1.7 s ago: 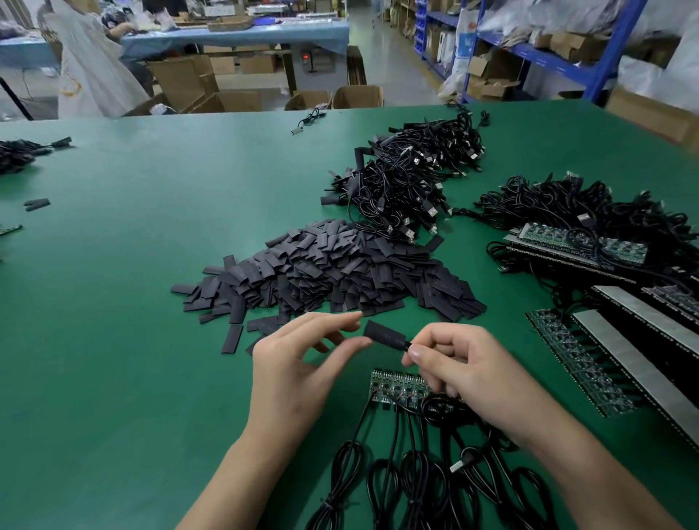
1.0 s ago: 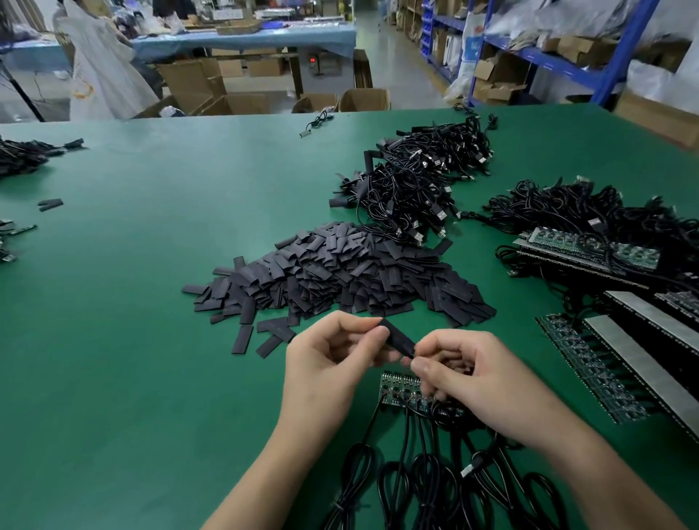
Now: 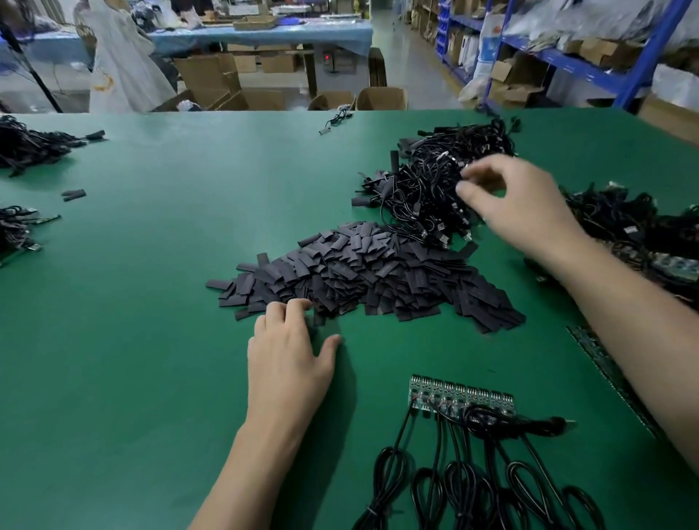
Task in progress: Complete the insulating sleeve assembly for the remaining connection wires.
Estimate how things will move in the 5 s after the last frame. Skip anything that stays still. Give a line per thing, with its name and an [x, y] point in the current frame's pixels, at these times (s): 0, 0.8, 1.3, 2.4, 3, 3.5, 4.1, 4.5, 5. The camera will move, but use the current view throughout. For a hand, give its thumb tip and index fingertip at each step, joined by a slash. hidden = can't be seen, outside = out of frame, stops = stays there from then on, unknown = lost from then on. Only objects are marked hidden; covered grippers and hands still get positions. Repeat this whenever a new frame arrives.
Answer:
green circuit board strip with black cables: [460, 399] [466, 397] [484, 402] [507, 419] stops
black USB cable with small circuit board: [390, 474] [387, 482] [391, 489] [625, 405] [493, 422] [495, 423] [488, 423] [487, 424] [493, 426]
black USB cable with small circuit board: [427, 494] [427, 500] [429, 509] [426, 501] stops
flat black insulating sleeve: hidden hidden hidden [301, 324] [355, 334] [407, 362] [412, 369] [414, 375] [418, 371]
left hand: [337, 333]/[310, 304] [420, 372]/[415, 377] [429, 385]/[427, 389] [300, 331]/[308, 313] [363, 338]/[362, 329] [406, 364]/[408, 348] [410, 371]/[416, 356] [414, 382]/[421, 366] [422, 374]/[422, 357]
right hand: [454, 186]/[457, 177] [418, 409]/[430, 374] [428, 385]/[435, 392] [618, 286]/[577, 318] [450, 355]/[445, 388] [459, 361]/[457, 396] [445, 367]/[455, 400] [447, 372]/[460, 406] [448, 372]/[451, 392]

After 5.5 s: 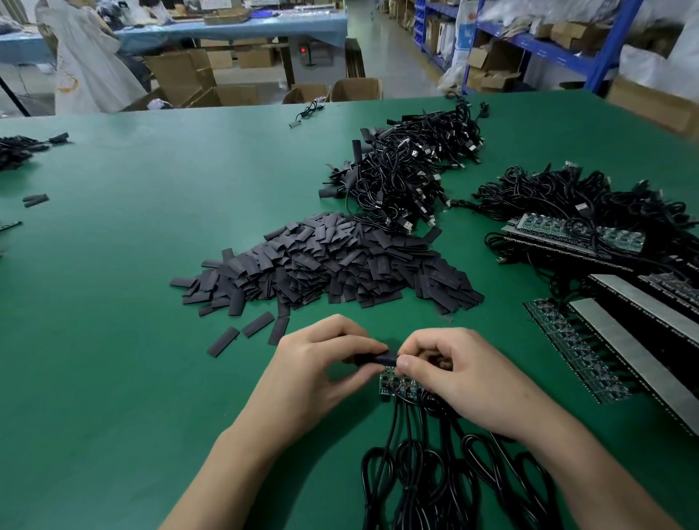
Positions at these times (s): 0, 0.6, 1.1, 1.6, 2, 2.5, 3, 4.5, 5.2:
green circuit board strip with black cables: [402, 385] [402, 385] [402, 385] [402, 385] [402, 385] [390, 376] [404, 356] [407, 376] [407, 376]
black USB cable with small circuit board: [437, 400] [435, 392] [435, 395] [451, 348] hidden hidden hidden hidden hidden
black USB cable with small circuit board: [378, 475] [378, 475] [378, 475] [378, 475] [378, 475] [378, 475] [371, 466] [439, 384] [432, 359]
flat black insulating sleeve: [377, 358] [376, 326] [378, 329] [393, 263] hidden hidden hidden hidden hidden
flat black insulating sleeve: [278, 330] [278, 330] [278, 330] [278, 330] [278, 330] [278, 330] [278, 330] hidden [311, 321]
left hand: [381, 361]/[383, 346] [361, 332]/[359, 314] [363, 325]/[364, 320] [319, 305]/[325, 305] [295, 323]/[283, 305] [312, 320]/[305, 304] [384, 360]/[375, 374] [347, 313]/[347, 312] [314, 327]/[309, 324]
right hand: [395, 361]/[399, 377] [400, 345]/[399, 362] [392, 351]/[395, 368] [421, 313]/[419, 327] [405, 107]/[414, 93] [395, 378]/[395, 354] [379, 373]/[392, 345] [405, 340]/[392, 349] [393, 343]/[425, 367]

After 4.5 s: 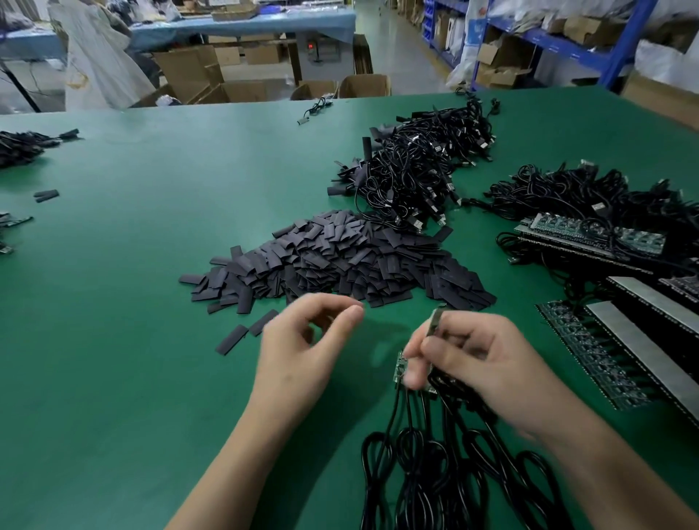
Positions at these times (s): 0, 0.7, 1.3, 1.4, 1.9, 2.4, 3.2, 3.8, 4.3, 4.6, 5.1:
black USB cable with small circuit board: [453, 388] [444, 362] [449, 356] [450, 354] [442, 370] [451, 359] [448, 368] stops
flat black insulating sleeve: hidden [321, 321] [398, 360] [396, 355] [380, 338] [385, 351] [384, 359] stops
left hand: [357, 313]/[358, 312] [323, 326]/[319, 323] [412, 370]/[402, 350] [407, 363]/[399, 344] [391, 346]/[383, 335] [396, 361]/[388, 345] [397, 370]/[389, 352] [400, 370]/[398, 352] [400, 367]/[396, 350] [399, 370]/[394, 352] [403, 377]/[399, 360]
right hand: [418, 343]/[404, 351] [405, 344]/[437, 369] [405, 345]/[417, 366] [409, 344]/[410, 362] [422, 334]/[415, 365] [412, 352]/[431, 379] [407, 361]/[420, 386] stops

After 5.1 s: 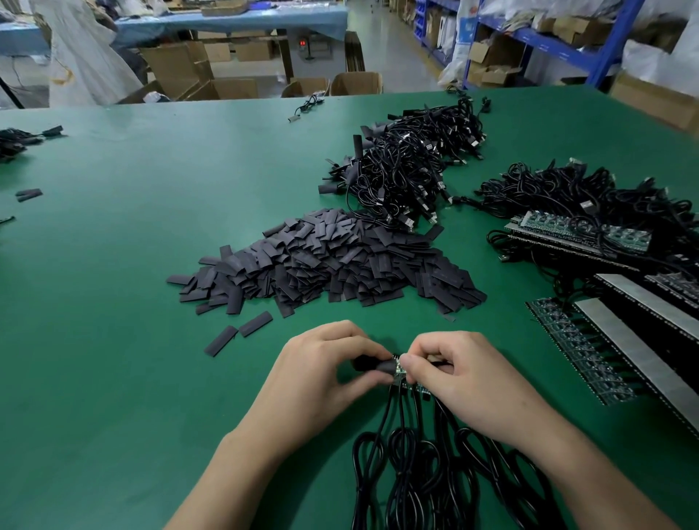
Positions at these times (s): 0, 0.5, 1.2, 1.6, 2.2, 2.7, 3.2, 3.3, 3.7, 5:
black USB cable with small circuit board: [439, 364] [444, 358] [441, 363] [441, 359] [446, 353] [444, 356] [442, 356] [443, 356] [448, 351] [436, 355]
flat black insulating sleeve: [375, 365] [378, 360] [378, 362] [376, 357] [376, 352] [376, 354] [377, 354] [376, 350] [383, 328] [368, 316]
left hand: [394, 376]/[390, 359] [387, 369]/[390, 354] [393, 368]/[392, 352] [391, 364]/[389, 347] [390, 355]/[386, 340] [392, 355]/[386, 341] [393, 355]/[387, 341] [391, 354]/[386, 334] [368, 336]/[364, 312] [351, 317]/[353, 306]
right hand: [399, 358]/[412, 385] [406, 348]/[425, 383] [399, 354]/[410, 382] [416, 358]/[405, 351] [409, 343]/[411, 359] [404, 347]/[402, 360] [404, 345]/[403, 364] [405, 343]/[405, 364] [410, 336]/[402, 347] [395, 353]/[392, 349]

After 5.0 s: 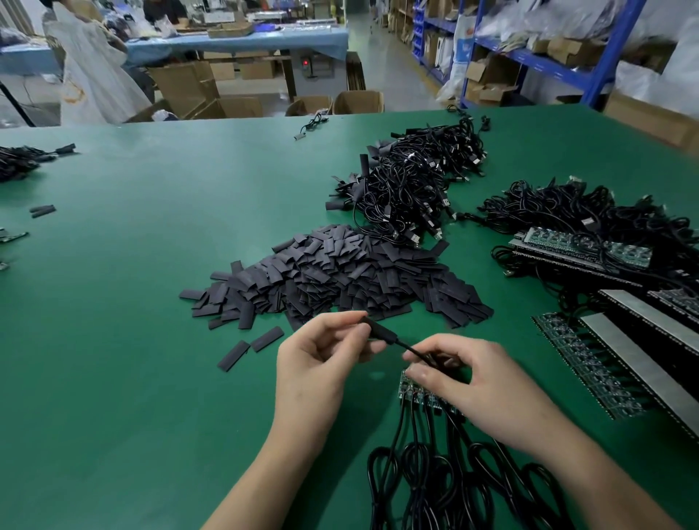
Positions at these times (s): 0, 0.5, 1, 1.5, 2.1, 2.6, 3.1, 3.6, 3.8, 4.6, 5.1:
green circuit board strip with black cables: [422, 393] [422, 393] [422, 393] [429, 378] [427, 375] [431, 373] [433, 394] stops
black USB cable with small circuit board: [448, 369] [462, 179] hidden hidden hidden hidden hidden hidden hidden hidden hidden
black USB cable with small circuit board: [383, 472] [383, 472] [383, 472] [378, 481] [372, 488] [368, 484] [372, 452] [535, 406] [530, 408] [450, 368] [467, 382]
flat black insulating sleeve: [380, 331] [395, 150] hidden hidden hidden hidden hidden hidden hidden hidden hidden
flat black insulating sleeve: [266, 339] [266, 339] [266, 339] [266, 339] [266, 339] [266, 339] [266, 339] [264, 340] [272, 339] [392, 363] [379, 347]
left hand: [364, 332]/[365, 321] [310, 332]/[304, 302] [299, 331]/[287, 313] [406, 375]/[400, 380] [395, 375]/[395, 380] [393, 370]/[395, 371] [376, 342]/[382, 335] [281, 334]/[278, 328] [286, 337]/[289, 334] [391, 359]/[393, 356] [389, 356]/[391, 335]
right hand: [407, 368]/[404, 364] [432, 159]/[428, 171] [406, 298]/[411, 297] [403, 391]/[422, 368] [400, 372]/[401, 376] [399, 375]/[403, 381] [389, 369]/[392, 384] [491, 309]/[477, 335] [479, 313]/[464, 340] [406, 359]/[391, 367] [430, 342]/[418, 362]

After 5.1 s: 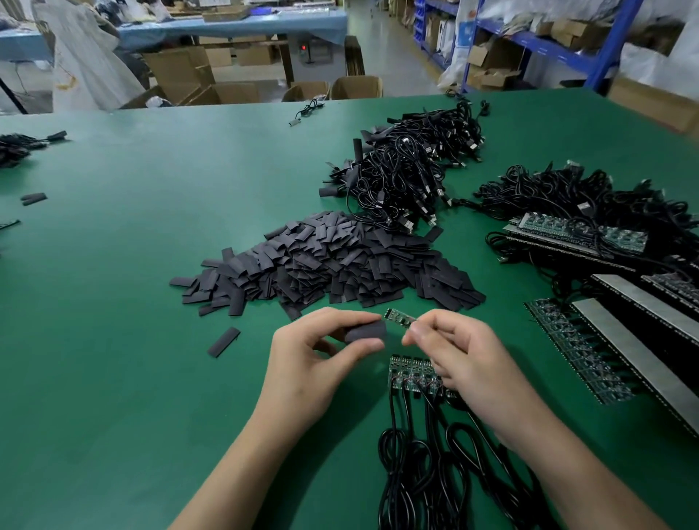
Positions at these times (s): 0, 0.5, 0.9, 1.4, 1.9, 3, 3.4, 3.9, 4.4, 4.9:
green circuit board strip with black cables: [419, 376] [419, 376] [419, 376] [419, 376] [419, 376] [419, 376] [419, 376] [419, 376] [419, 376] [423, 361]
black USB cable with small circuit board: [453, 366] [454, 368] [455, 369] [450, 359] [448, 357] [453, 355] [447, 364] [465, 235] hidden hidden
flat black insulating sleeve: [365, 331] [366, 332] [369, 342] [375, 348] [379, 348] [391, 327] [380, 326] [402, 185] hidden hidden
left hand: [377, 341]/[379, 319] [375, 343]/[378, 321] [382, 351]/[382, 329] [388, 359]/[389, 337] [388, 357]/[391, 337] [370, 329]/[371, 313] [361, 322]/[367, 321] [285, 310]/[294, 298] [350, 328]/[349, 313] [399, 363]/[389, 366]
right hand: [417, 327]/[406, 347] [417, 335]/[426, 367] [412, 338]/[423, 372] [408, 349]/[424, 381] [408, 347]/[410, 374] [410, 339]/[405, 355] [407, 359]/[408, 362] [450, 212]/[443, 226] [412, 276]/[408, 273] [396, 369]/[403, 356]

